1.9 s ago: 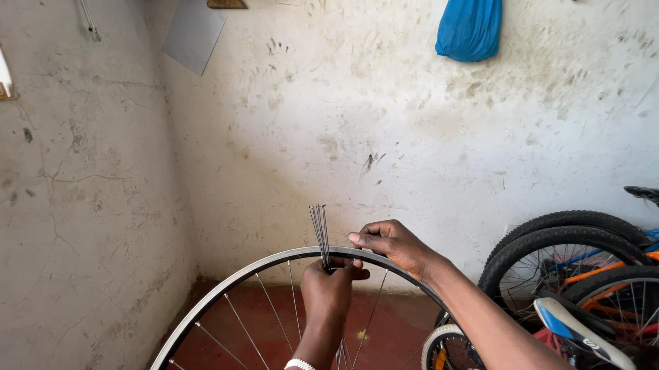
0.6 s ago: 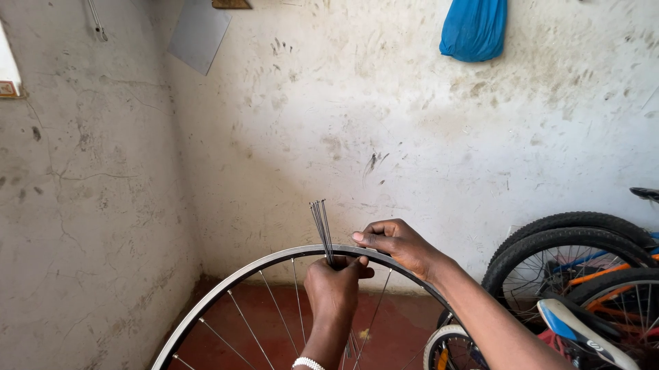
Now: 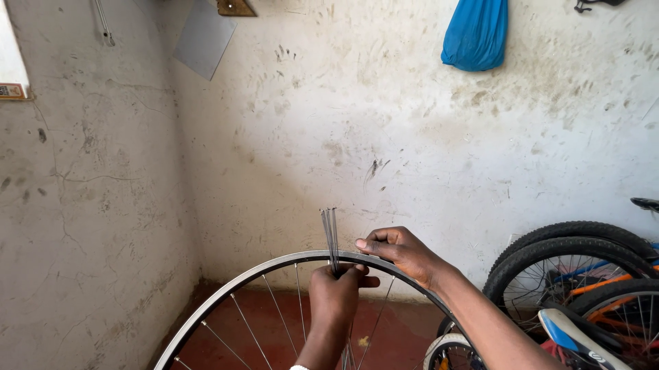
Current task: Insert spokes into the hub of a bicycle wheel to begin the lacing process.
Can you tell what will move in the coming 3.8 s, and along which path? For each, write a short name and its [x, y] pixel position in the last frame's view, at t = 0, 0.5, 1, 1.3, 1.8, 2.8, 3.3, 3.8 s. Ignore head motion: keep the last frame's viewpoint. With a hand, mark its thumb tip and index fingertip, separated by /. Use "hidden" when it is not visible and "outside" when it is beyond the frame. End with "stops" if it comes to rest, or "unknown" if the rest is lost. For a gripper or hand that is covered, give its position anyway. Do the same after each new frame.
bicycle wheel with silver rim: [319, 331] [319, 332] [318, 332] [321, 333] [323, 331] [329, 328] [331, 328] [332, 365]
bundle of metal spokes: [334, 257] [335, 256] [331, 256] [333, 258] [336, 257] [331, 250] [214, 365] hidden
left hand: [360, 265]/[373, 274] [365, 272]/[372, 279] [364, 273]/[370, 279] [358, 270]/[370, 271] [366, 266]/[371, 279] [352, 261]/[362, 266] [254, 336]/[275, 334] outside
right hand: [356, 243]/[364, 260] [358, 243]/[363, 258] [359, 243]/[365, 259] [360, 245]/[363, 259] [359, 245]/[365, 264] [365, 243]/[368, 257] [374, 248]/[376, 257] [374, 239]/[374, 248]

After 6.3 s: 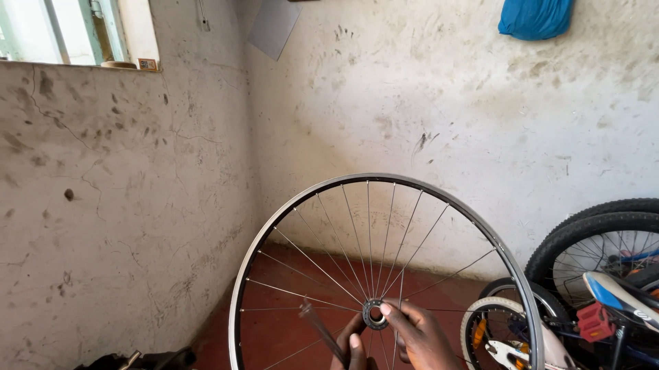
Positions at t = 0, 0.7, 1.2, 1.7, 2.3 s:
bundle of metal spokes: [325, 335] [332, 303] [331, 305] stops
left hand: [357, 335]/[363, 313] [364, 309]/[358, 314] [357, 301]/[366, 307] [356, 304]/[361, 316] [358, 308]/[363, 320]
right hand: [385, 306]/[371, 306] [429, 292]/[421, 321] [410, 322]/[411, 350] [387, 340]/[387, 368] [380, 301]/[376, 323]

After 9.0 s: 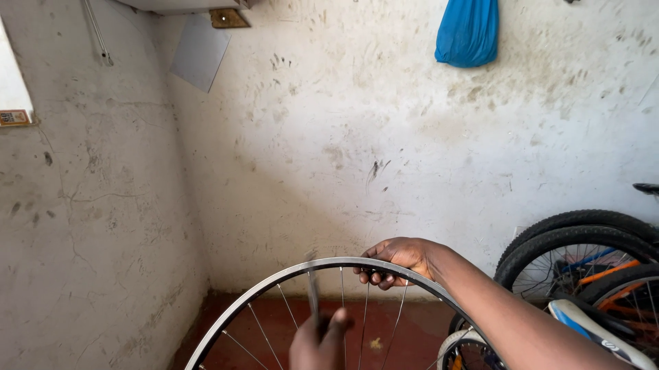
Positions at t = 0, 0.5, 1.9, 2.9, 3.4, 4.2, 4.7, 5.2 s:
bicycle wheel with silver rim: [345, 331] [347, 329] [355, 323] stops
bundle of metal spokes: [314, 298] [335, 277] [336, 252] stops
single metal spoke: [364, 321] [366, 323] [369, 310] stops
left hand: [349, 304]/[347, 324] [368, 283]/[373, 287] [364, 247]/[378, 254] [367, 246]/[382, 255] [367, 245]/[380, 253] [367, 246]/[378, 255] [366, 248]/[380, 254] [368, 245]/[381, 260]
right hand: [367, 269]/[358, 271] [377, 269]/[364, 266] [386, 253]/[379, 252] [390, 258]/[382, 256] [390, 256]/[381, 255] [389, 256]/[381, 256] [392, 256]/[382, 256] [400, 245]/[383, 255]

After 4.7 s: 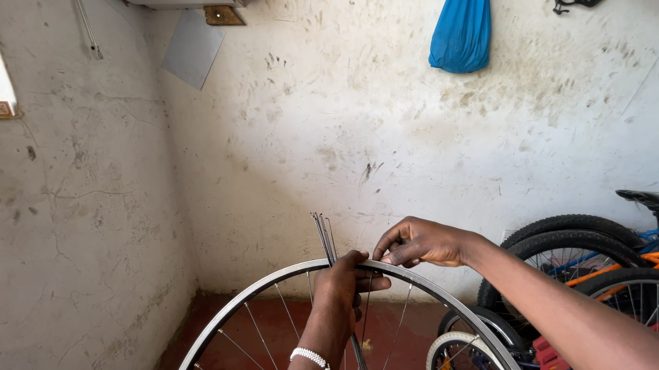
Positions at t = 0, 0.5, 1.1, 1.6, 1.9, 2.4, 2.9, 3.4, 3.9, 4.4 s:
bicycle wheel with silver rim: [350, 331] [347, 332] [349, 334] [348, 338] [348, 340] [347, 338] [349, 339] [353, 337] [337, 338] [336, 335]
bundle of metal spokes: [332, 258] [332, 258] [337, 267] [339, 271] [338, 272] [338, 267] [339, 267] [324, 270] [302, 261] [301, 266]
left hand: [360, 256]/[374, 262] [362, 252]/[375, 267] [364, 285]/[379, 279] [369, 285]/[383, 276] [371, 284]/[382, 275] [377, 276]/[375, 282] [374, 275]/[378, 280] [361, 272]/[371, 278] [335, 272]/[338, 273] [334, 272]/[347, 276]
right hand: [385, 263]/[376, 263] [394, 252]/[376, 262] [377, 274]/[377, 262] [377, 275]/[381, 267] [378, 276]/[380, 266] [382, 263]/[376, 266] [382, 263]/[377, 266] [372, 271]/[365, 261] [346, 266]/[337, 260] [346, 272]/[339, 261]

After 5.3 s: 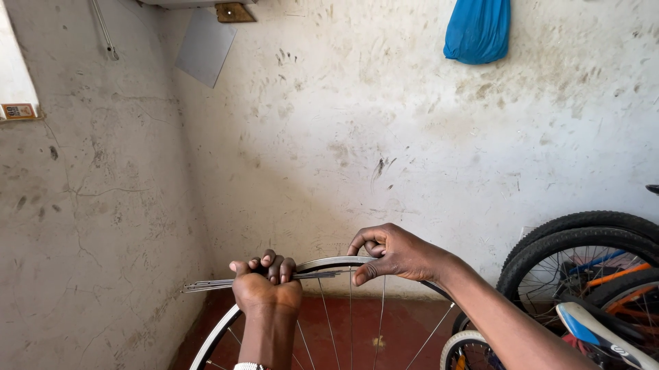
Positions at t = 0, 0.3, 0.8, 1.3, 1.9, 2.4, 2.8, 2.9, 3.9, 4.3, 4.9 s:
bicycle wheel with silver rim: [352, 331] [351, 337] [355, 341] [354, 351] [352, 351] [350, 353] [348, 342] [348, 339] [341, 327] stops
bundle of metal spokes: [263, 281] [260, 278] [273, 272] [282, 269] [287, 269] [289, 274] [269, 271] [260, 271] [311, 243] [314, 235] [301, 236]
left hand: [233, 262]/[253, 265] [236, 258]/[252, 263] [246, 256]/[261, 255] [254, 255]/[268, 256] [261, 255]/[276, 262] [268, 251]/[282, 265] [276, 242]/[300, 259] [280, 246]/[307, 263] [334, 262]/[346, 265] [346, 261]/[347, 265] [343, 258]/[346, 266]
right hand: [352, 281]/[351, 263] [353, 277]/[350, 262] [348, 264]/[346, 257] [349, 269]/[350, 256] [345, 258]/[347, 253] [351, 273]/[350, 254] [349, 244]/[345, 251] [348, 235]/[344, 253] [339, 240]/[339, 253] stops

